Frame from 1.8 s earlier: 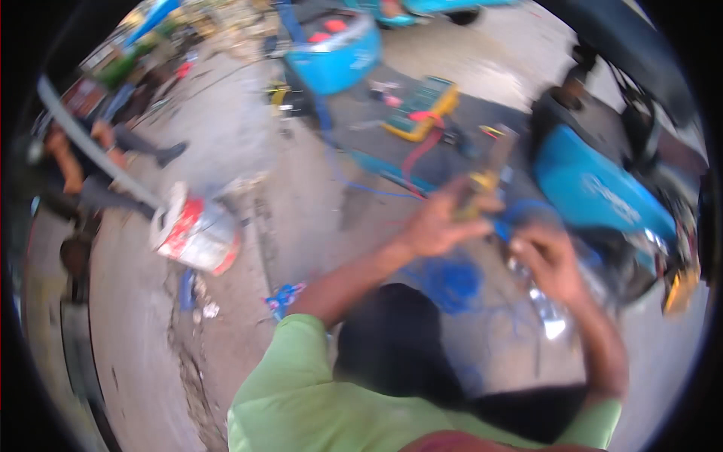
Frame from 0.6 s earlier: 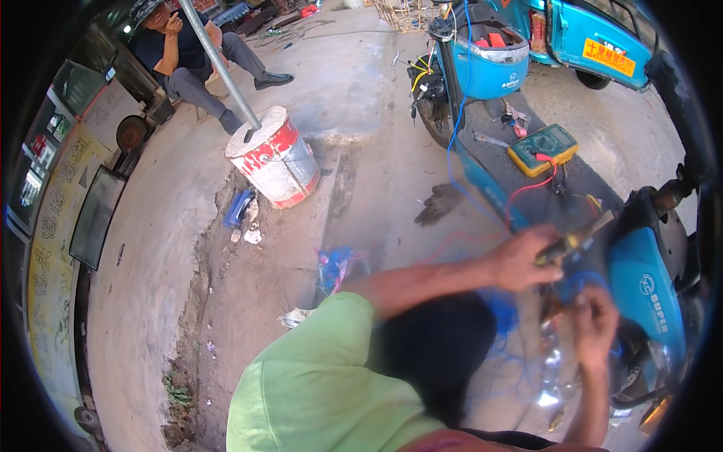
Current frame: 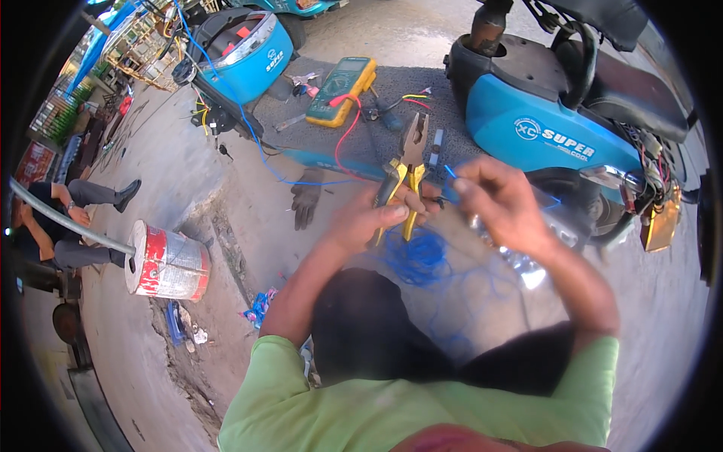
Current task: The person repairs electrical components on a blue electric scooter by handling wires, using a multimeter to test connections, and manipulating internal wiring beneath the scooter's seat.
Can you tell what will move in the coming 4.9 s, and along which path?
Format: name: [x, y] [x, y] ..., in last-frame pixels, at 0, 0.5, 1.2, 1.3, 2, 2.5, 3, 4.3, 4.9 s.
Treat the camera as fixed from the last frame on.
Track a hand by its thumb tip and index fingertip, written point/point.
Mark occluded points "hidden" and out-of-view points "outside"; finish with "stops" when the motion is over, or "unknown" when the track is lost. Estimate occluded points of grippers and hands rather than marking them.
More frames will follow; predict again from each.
yellow-handled pliers: [408, 169] [424, 183] [433, 218] [433, 222] [437, 228] [435, 238] stops
long blue wire: [282, 181] [288, 188] [309, 189] [281, 191] [262, 191] [253, 183] [244, 176] [237, 173] [239, 169]
left hand: [403, 209]/[421, 204] [427, 216]/[416, 192] [300, 138]/[275, 124] [259, 126]/[238, 124] [222, 143]/[227, 135] [210, 101]/[208, 89] [204, 90]/[214, 89] [204, 92]/[196, 79] [205, 111]/[211, 106]
right hand: [460, 188]/[460, 190] [443, 204]/[443, 201] [459, 198]/[455, 200] [460, 200]/[456, 202] [461, 208]/[457, 210] [457, 216]/[457, 215] [449, 225]/[450, 221] stops

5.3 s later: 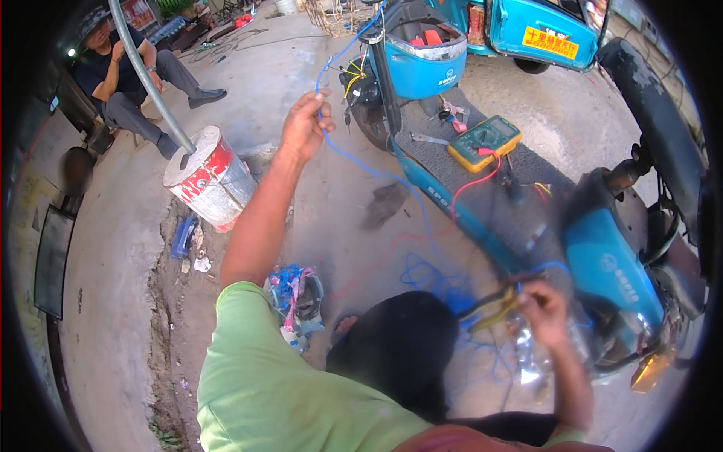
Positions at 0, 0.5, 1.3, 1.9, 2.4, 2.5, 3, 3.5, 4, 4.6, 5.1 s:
long blue wire: [350, 160] [335, 171] [367, 155] [332, 165] [314, 140] [323, 141] [346, 140] [321, 135] [321, 139] [325, 136] [402, 120]
left hand: [323, 99]/[332, 96] [305, 96]/[311, 96] [339, 66]/[350, 74] [294, 74]/[315, 81] [268, 50]/[279, 53] [271, 45]/[283, 50] [321, 47]/[332, 44] [292, 42]/[303, 40] [299, 32]/[308, 33] [292, 46]/[300, 46] [394, 145]/[396, 131]

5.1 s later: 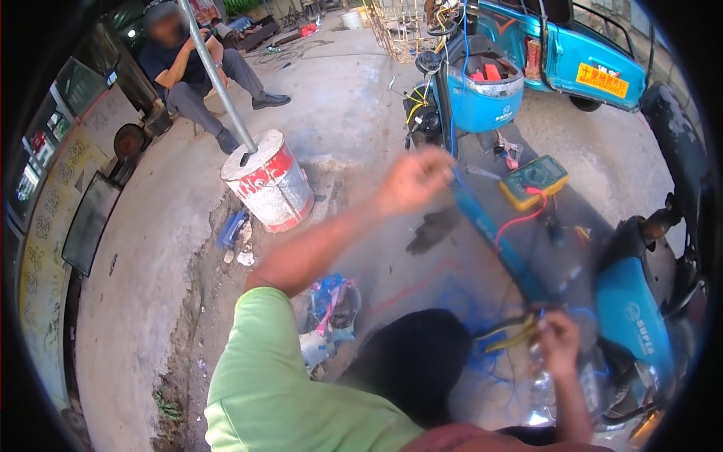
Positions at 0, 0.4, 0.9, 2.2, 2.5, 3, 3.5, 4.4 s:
yellow-handled pliers: [515, 331] [524, 322] [509, 292] [532, 300] [532, 301] [535, 301] [531, 309] [503, 261]
long blue wire: [454, 153] [444, 175] [458, 180] [483, 194] [483, 195] [488, 198] [481, 195] [498, 210]
left hand: [444, 176]/[447, 163] [507, 344]/[519, 318] [504, 305]/[502, 314] [511, 318]/[518, 301] [511, 319]/[518, 304] [515, 315]/[526, 299] [509, 335]/[510, 333] [498, 296]/[501, 292]
right hand: [537, 327]/[536, 324] [543, 319]/[540, 315] [550, 305]/[544, 303] [550, 310]/[544, 314] [550, 312]/[544, 317] [555, 313]/[545, 316] [553, 311]/[545, 316] [533, 334]/[530, 330]

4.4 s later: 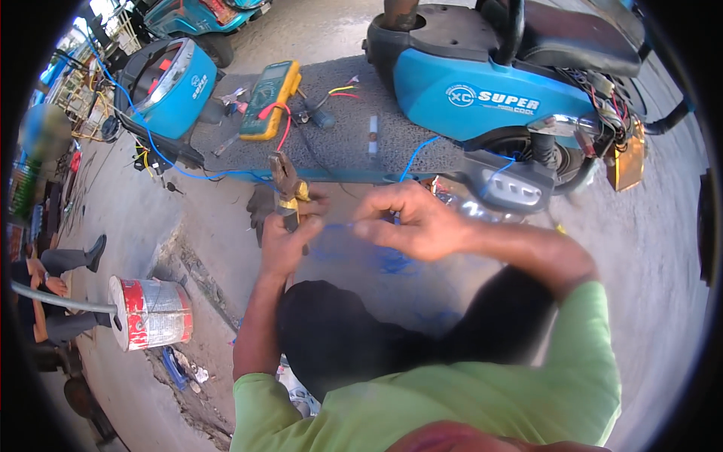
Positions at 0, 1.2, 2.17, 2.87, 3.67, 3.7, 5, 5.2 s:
yellow-handled pliers: [289, 194] hidden [278, 300] hidden hidden hidden hidden hidden
long blue wire: [226, 174] [251, 170] [177, 272] [155, 137] [172, 132] [170, 131] [99, 72] [99, 70]
left hand: [319, 222]/[324, 213] [386, 237]/[385, 227] [203, 323]/[198, 325] [167, 143]/[161, 148] [180, 140]/[179, 144] [180, 141]/[178, 146] unknown
right hand: [363, 231]/[360, 229] [639, 233]/[624, 224] [431, 204]/[424, 203] [374, 136]/[372, 133] [378, 157]/[380, 150] [377, 156]/[379, 150] [365, 148]/[367, 142] [361, 148]/[364, 142]

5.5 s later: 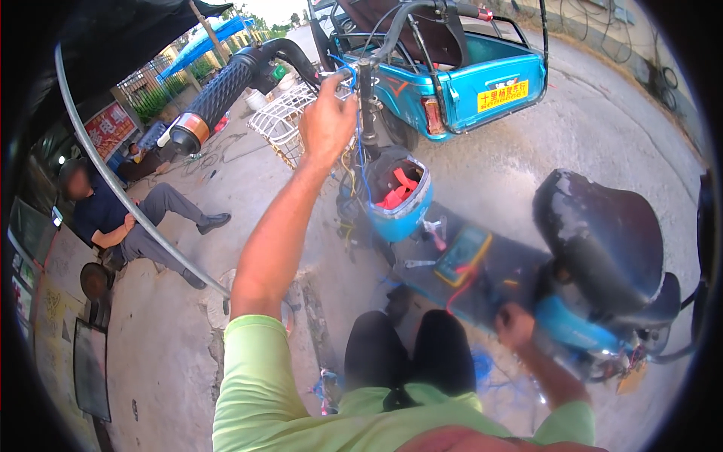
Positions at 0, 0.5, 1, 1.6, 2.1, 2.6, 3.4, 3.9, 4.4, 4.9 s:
long blue wire: [361, 164] [360, 84] [351, 72] [382, 158] [389, 157] [482, 313] [426, 337] [431, 352] [423, 357] [343, 321]
left hand: [352, 99]/[340, 82] [350, 81]/[358, 86] [344, 80]/[351, 81] [356, 140]/[354, 143] [376, 152]/[378, 146] [451, 320]/[455, 317] [427, 342]/[433, 334] [414, 346]/[416, 348] [418, 370]/[418, 368] [350, 355]/[352, 358]
right hand: [500, 319]/[503, 315] [498, 320]/[502, 317] [498, 320]/[501, 316] [497, 320]/[500, 317] [499, 319]/[502, 316] [494, 308]/[488, 306] [445, 321]/[443, 324] [445, 354]/[442, 356] [433, 368]/[437, 375] [445, 329]/[447, 338]

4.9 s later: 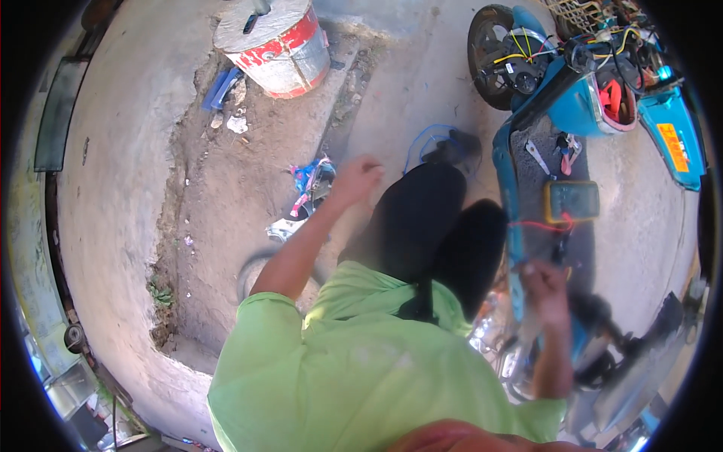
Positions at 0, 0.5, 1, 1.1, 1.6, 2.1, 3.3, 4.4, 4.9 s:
yellow-handled pliers: hidden hidden hidden hidden [397, 221] [397, 221] [417, 154] [491, 197] [484, 205]
long blue wire: [420, 138] [425, 132] [413, 146] [414, 145] [426, 150] [450, 155] [476, 154] [497, 154] [498, 153]
left hand: [383, 173]/[380, 177] [344, 221]/[337, 210] [304, 255]/[301, 254] [297, 270]/[295, 271] [271, 201]/[274, 203] [397, 193]/[396, 184] [411, 175]/[403, 164] [487, 224]/[490, 207] [489, 227]/[480, 229]
right hand: [524, 267]/[515, 273] [534, 243]/[527, 248] [541, 239]/[531, 242] [541, 239]/[532, 243] [539, 244]/[530, 246] [537, 245]/[529, 248] [536, 242]/[528, 242] [529, 204]/[523, 203] [536, 195]/[529, 194]

